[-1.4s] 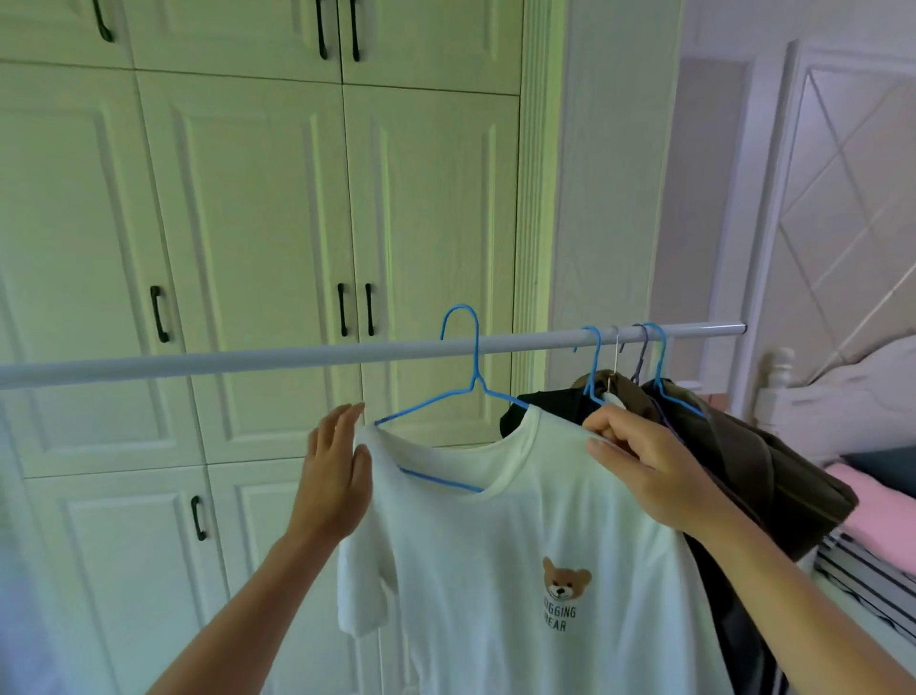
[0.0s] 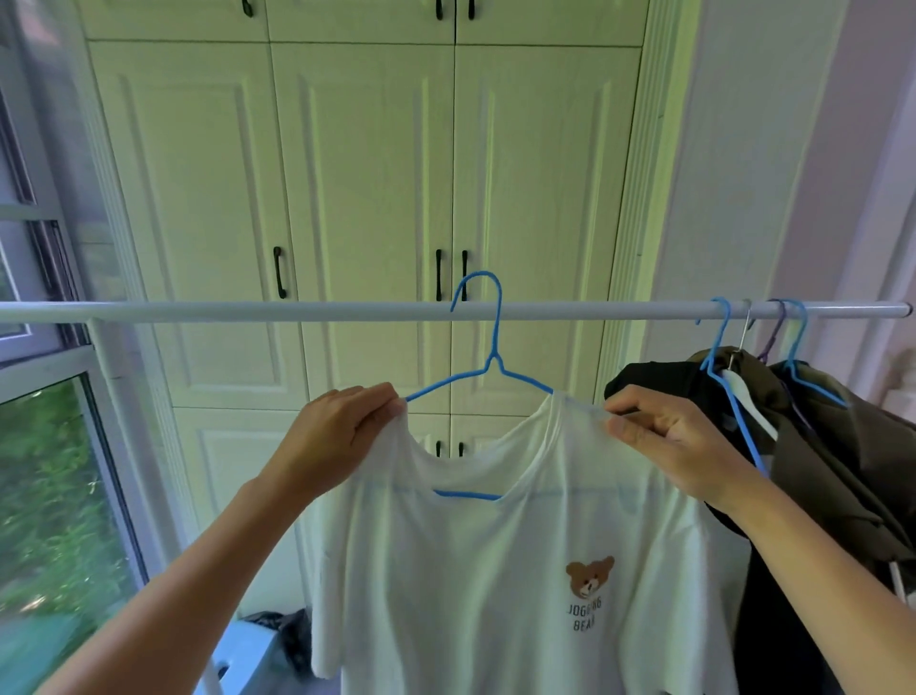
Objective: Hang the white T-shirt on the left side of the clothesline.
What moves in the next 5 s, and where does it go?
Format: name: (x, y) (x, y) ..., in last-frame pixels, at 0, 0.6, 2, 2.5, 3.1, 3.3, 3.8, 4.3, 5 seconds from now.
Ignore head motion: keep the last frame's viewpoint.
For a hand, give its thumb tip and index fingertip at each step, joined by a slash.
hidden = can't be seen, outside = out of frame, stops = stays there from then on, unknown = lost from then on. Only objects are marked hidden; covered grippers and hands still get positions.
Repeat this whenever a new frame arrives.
white bear T-shirt on blue hanger: (501, 566) (482, 559) (491, 559) (491, 555) (464, 565) (449, 567) (402, 578) (384, 575) (237, 557)
left hand: (393, 401)/(383, 421) (407, 388)/(388, 407) (393, 394)/(375, 416) (378, 387)/(371, 412) (345, 409)/(333, 429) (292, 420)/(285, 440) (231, 419)/(239, 431) (197, 406)/(209, 416) (15, 445)/(84, 502)
right hand: (609, 416)/(595, 418) (620, 433)/(614, 446) (620, 404)/(625, 426) (626, 403)/(621, 425) (506, 378)/(517, 401) (478, 377)/(486, 400) (402, 390)/(403, 411) (266, 373)/(284, 396) (140, 366)/(143, 384)

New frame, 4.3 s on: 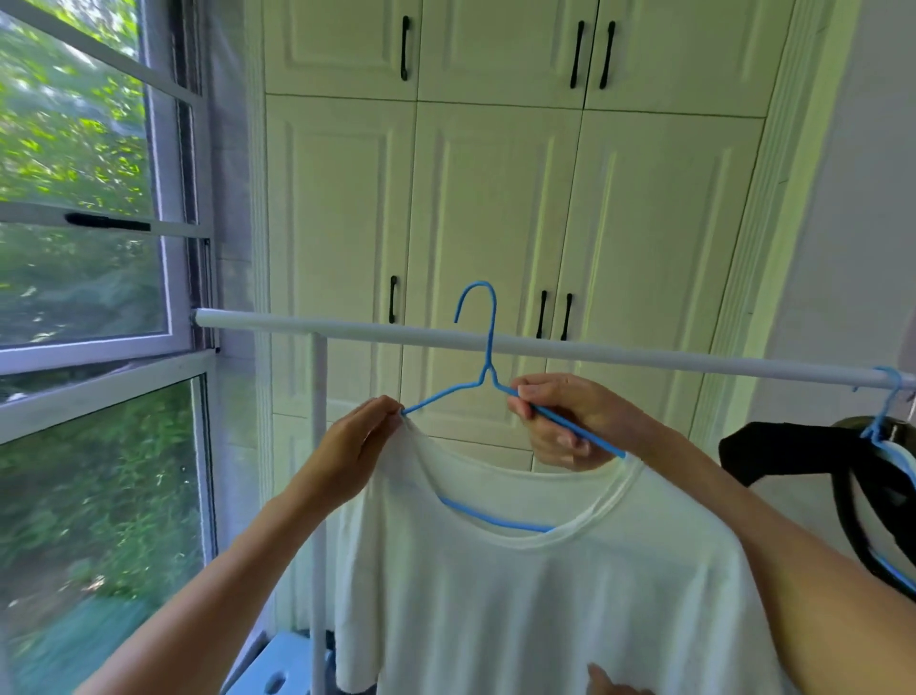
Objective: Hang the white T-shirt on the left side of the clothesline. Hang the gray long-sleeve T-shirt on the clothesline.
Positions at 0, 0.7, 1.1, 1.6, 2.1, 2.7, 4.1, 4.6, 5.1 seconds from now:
white bear T-shirt on blue hanger: (522, 602) (374, 563) (331, 589) (327, 613) (393, 503) stops
gray T-shirt with black sleeves on blue hanger: (816, 516) (816, 516) (816, 516) (816, 516) (816, 516) outside outside outside (880, 603)
left hand: (392, 417)/(398, 427) (310, 436)/(331, 492) (334, 496)/(284, 521) (336, 493)/(292, 522) (552, 424)/(528, 406) (761, 498)/(749, 475) (705, 430)/(689, 397) (688, 426)/(682, 416) (641, 421)/(616, 436)
right hand: (512, 396)/(523, 418) (365, 377)/(370, 393) (338, 394)/(340, 410) (359, 405)/(351, 427) (570, 436)/(566, 447) (907, 547)/outside (888, 482)/(898, 504) (873, 498)/(871, 519) (865, 555)/(877, 557)

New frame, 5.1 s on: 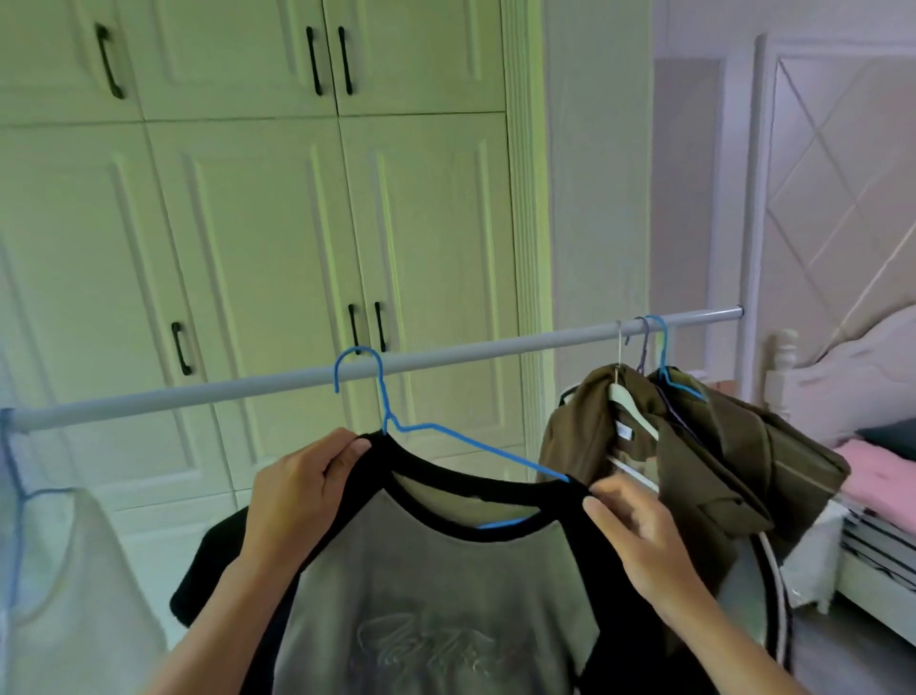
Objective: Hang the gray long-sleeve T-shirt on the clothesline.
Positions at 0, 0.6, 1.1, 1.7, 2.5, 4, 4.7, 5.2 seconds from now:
gray T-shirt with black sleeves on blue hanger: (429, 616) (407, 631) (425, 623) (438, 595) (450, 608) (381, 620) (282, 619) (187, 685)
left hand: (359, 443)/(351, 462) (354, 464)/(345, 473) (346, 461)/(335, 472) (266, 466)/(272, 499) (337, 466)/(338, 472) (231, 484)/(243, 477) (164, 481)/(178, 465) (152, 516)/(124, 551)
right hand: (584, 504)/(584, 507) (560, 457)/(560, 474) (529, 440)/(533, 453) (547, 409)/(548, 421) (540, 412)/(544, 426) (416, 457)/(406, 493) (268, 487)/(298, 515) (103, 615)/(108, 646)

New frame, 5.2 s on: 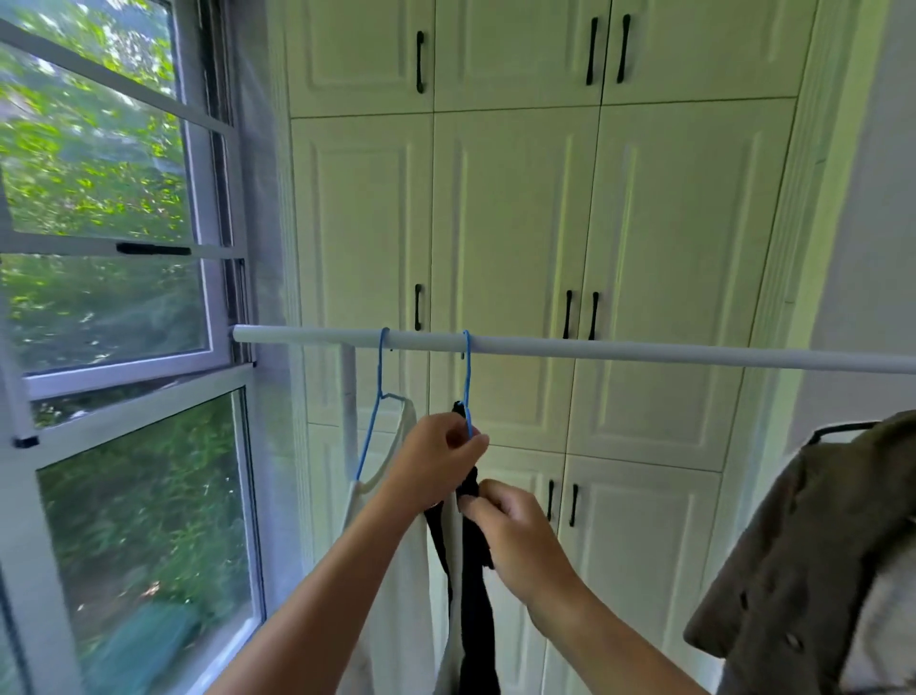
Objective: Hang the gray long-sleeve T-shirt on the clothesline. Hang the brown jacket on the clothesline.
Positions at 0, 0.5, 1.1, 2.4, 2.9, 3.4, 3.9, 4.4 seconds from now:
gray T-shirt with black sleeves on blue hanger: (465, 580) (448, 583) (470, 517) stops
brown jacket on white hanger: (830, 580) (830, 580) (830, 580) outside outside (905, 623) (881, 624) (824, 671)
left hand: (483, 435)/(469, 456) (472, 440)/(462, 438) (719, 458)/(704, 442) (798, 486)/(745, 446) (701, 502)/(704, 470) (666, 460)/(699, 467) (681, 436)/(637, 486) (615, 476)/(581, 491)
right hand: (463, 500)/(484, 525) (482, 498)/(476, 528) (844, 498)/(832, 487) outside outside outside (837, 490)/(821, 475) (790, 491)/(783, 484)

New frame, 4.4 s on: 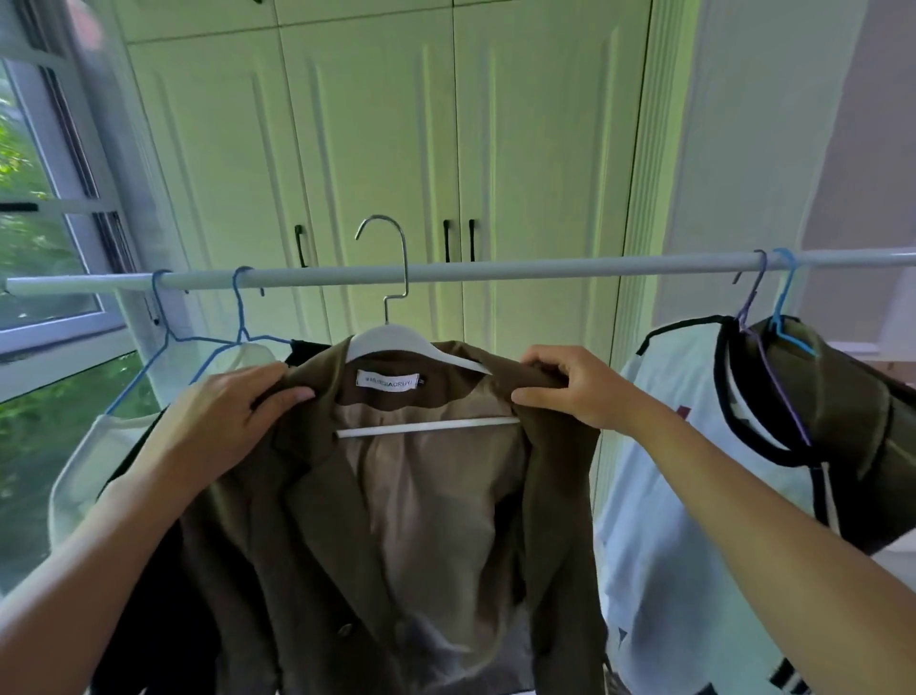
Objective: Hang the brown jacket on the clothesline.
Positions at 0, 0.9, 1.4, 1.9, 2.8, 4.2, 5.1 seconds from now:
brown jacket on white hanger: (408, 530) (302, 674) outside (476, 689) (458, 669) (454, 661) (478, 626)
left hand: (306, 390)/(281, 406) (220, 445)/(227, 443) (313, 466)/(303, 464) (385, 476)/(344, 485) (358, 467)/(307, 492) (366, 462)/(316, 484) (350, 428)/(321, 441)
right hand: (513, 391)/(514, 385) (639, 511)/(630, 516) (743, 557)/(777, 575) (645, 506)/(656, 523) (588, 462)/(573, 453) (479, 480)/(513, 514) (654, 445)/(664, 426)

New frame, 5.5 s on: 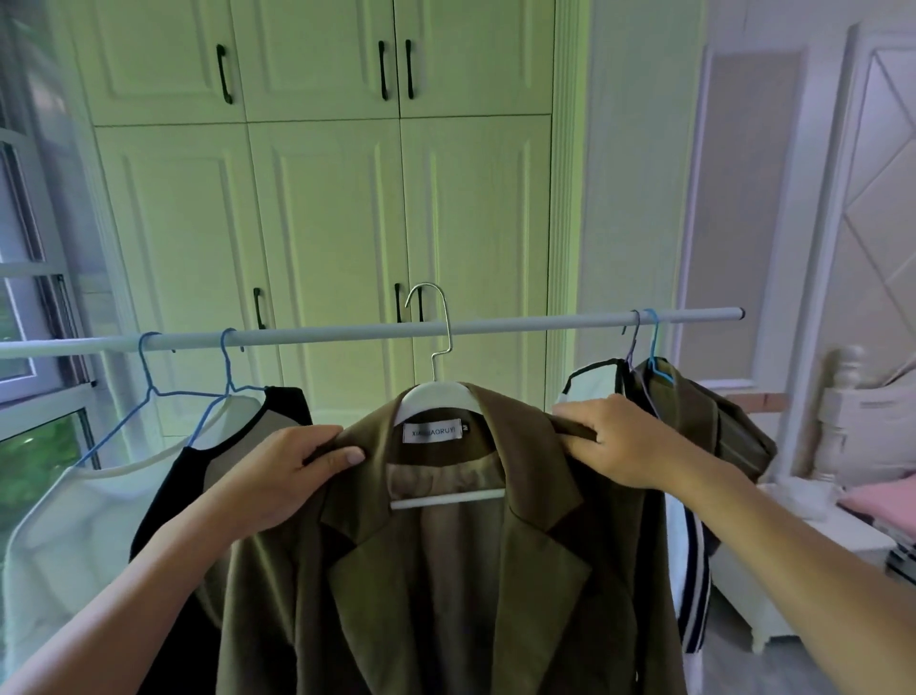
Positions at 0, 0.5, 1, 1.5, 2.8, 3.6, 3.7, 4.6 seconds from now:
brown jacket on white hanger: (451, 566) (457, 566) (469, 570) (489, 548) (506, 565) (389, 491) (374, 489) (297, 521)
left hand: (361, 452)/(331, 470) (329, 464)/(316, 457) (346, 451)/(323, 462) (376, 449)/(341, 458) (385, 471)/(343, 475) (340, 417)/(333, 430) (331, 414)/(331, 424) (277, 351)/(300, 363)
right hand: (549, 435)/(542, 441) (568, 416)/(575, 421) (592, 408)/(608, 418) (597, 411)/(602, 426) (632, 480)/(590, 467) (425, 449)/(421, 445) (413, 454)/(405, 451) (285, 477)/(291, 482)

